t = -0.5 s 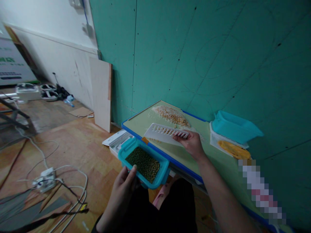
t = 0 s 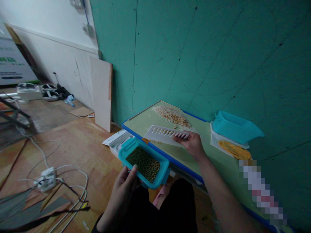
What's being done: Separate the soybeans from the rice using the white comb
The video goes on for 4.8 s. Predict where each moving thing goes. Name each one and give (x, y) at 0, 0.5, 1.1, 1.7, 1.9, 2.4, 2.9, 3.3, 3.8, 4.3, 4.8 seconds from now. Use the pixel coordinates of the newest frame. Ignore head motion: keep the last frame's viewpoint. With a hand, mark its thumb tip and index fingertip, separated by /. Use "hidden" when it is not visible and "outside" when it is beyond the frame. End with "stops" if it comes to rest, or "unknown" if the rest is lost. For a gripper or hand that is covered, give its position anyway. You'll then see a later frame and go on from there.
white slotted plastic comb: (166, 135) (165, 137) (168, 137) (182, 146) (179, 143) (175, 144) (176, 143) (174, 144) (173, 145) (165, 142) (157, 126)
right hand: (172, 138)/(174, 138) (172, 139)/(174, 139) (175, 138)/(177, 139) (189, 148)/(190, 148) (186, 146)/(187, 146) (182, 146)/(183, 147) (182, 145)/(184, 145) (181, 146)/(182, 146) (181, 149)/(182, 149) (171, 147)/(170, 147) (161, 130)/(160, 131)

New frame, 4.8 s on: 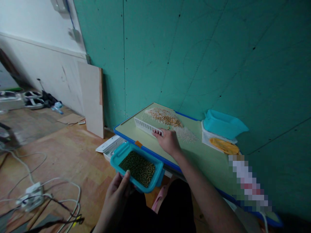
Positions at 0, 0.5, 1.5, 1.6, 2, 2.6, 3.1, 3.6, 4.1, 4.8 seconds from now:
white slotted plastic comb: (149, 129) (177, 118) (167, 123) (165, 123) (164, 125) (162, 125) (164, 124) (164, 125) (162, 126) (160, 128)
right hand: (153, 133)/(153, 134) (181, 117)/(182, 114) (172, 123)/(173, 120) (170, 123)/(171, 121) (168, 124)/(169, 122) (166, 125)/(167, 123) (169, 124)/(170, 121) (168, 125)/(170, 122) (167, 126)/(169, 123) (165, 127)/(166, 124)

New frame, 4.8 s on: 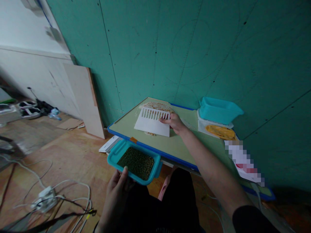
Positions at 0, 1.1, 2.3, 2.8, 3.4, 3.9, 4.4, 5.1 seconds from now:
white slotted plastic comb: (153, 122) (151, 124) (148, 127) (148, 127) (149, 127) (161, 129) (172, 135) (172, 139)
right hand: (158, 120)/(160, 118) (157, 122)/(157, 120) (153, 125)/(155, 123) (153, 126)/(155, 124) (154, 127)/(156, 124) (167, 128)/(167, 126) (179, 136)/(181, 134) (178, 141)/(180, 141)

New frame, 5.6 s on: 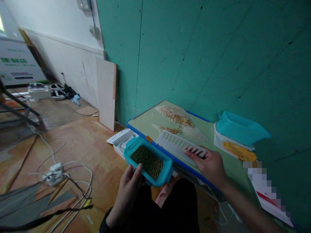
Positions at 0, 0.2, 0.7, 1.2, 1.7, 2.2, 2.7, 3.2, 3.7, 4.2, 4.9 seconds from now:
white slotted plastic comb: (179, 146) (180, 144) (161, 148) (161, 132) (176, 131) (172, 127) (166, 125) (158, 127) (162, 131) (132, 131) (147, 130)
left hand: (142, 165)/(142, 169) (142, 166)/(141, 169) (143, 166)/(143, 167) (143, 166)/(143, 165) (144, 166)/(143, 167) (144, 166)/(143, 168) (144, 166)/(144, 168) (143, 166)/(143, 165) (144, 166)/(144, 164) (144, 170)/(142, 168) (145, 171)/(142, 169)
right hand: (186, 150)/(186, 151) (188, 149)/(187, 150) (170, 154)/(163, 152) (167, 137)/(165, 135) (182, 136)/(182, 137) (177, 131)/(177, 131) (172, 131)/(171, 130) (166, 132)/(163, 130) (171, 137)/(167, 135) (131, 142)/(126, 132) (140, 139)/(140, 130)

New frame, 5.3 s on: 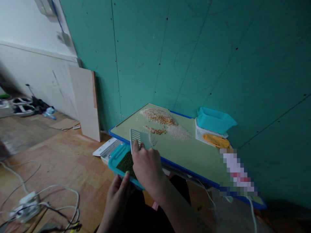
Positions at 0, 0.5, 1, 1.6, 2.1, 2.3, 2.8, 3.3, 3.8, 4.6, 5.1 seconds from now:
white slotted plastic comb: (140, 139) (161, 143) (174, 137) (180, 131) (178, 130) (175, 130) (168, 130) (162, 129) (160, 131) (159, 135) (153, 143)
right hand: (138, 151)/(135, 141) (171, 156)/(161, 144) (183, 147)/(175, 136) (184, 132)/(183, 133) (180, 129)/(180, 130) (177, 130)/(178, 130) (172, 131)/(173, 131) (166, 130)/(166, 130) (164, 132)/(164, 131) (164, 136)/(162, 134) (158, 147)/(153, 143)

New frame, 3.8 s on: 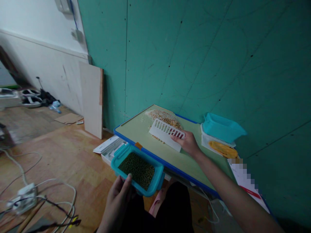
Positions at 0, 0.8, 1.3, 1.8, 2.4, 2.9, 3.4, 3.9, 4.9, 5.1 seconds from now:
white slotted plastic comb: (166, 134) (166, 138) (160, 147) (160, 125) (159, 124) (157, 124) (151, 121) (147, 122) (152, 126) (151, 131)
teal plastic container of beans: (138, 170) (138, 170) (138, 170) (137, 170) (132, 171) (128, 163) (126, 161) (129, 161) (131, 165) (132, 164)
left hand: (132, 176)/(133, 171) (133, 176)/(133, 174) (134, 175)/(134, 177) (132, 177)/(132, 177) (124, 174)/(123, 178) (120, 163)/(120, 166) (116, 157)/(115, 161) (118, 158)/(119, 161) (125, 167)/(125, 169) (127, 167)/(126, 171)
right hand: (171, 136)/(170, 134) (171, 140)/(169, 138) (165, 152)/(159, 147) (163, 128)/(164, 129) (162, 124)/(163, 123) (160, 125)/(161, 124) (154, 122)/(155, 121) (151, 123)/(151, 120) (154, 128)/(156, 127) (155, 132)/(158, 134)

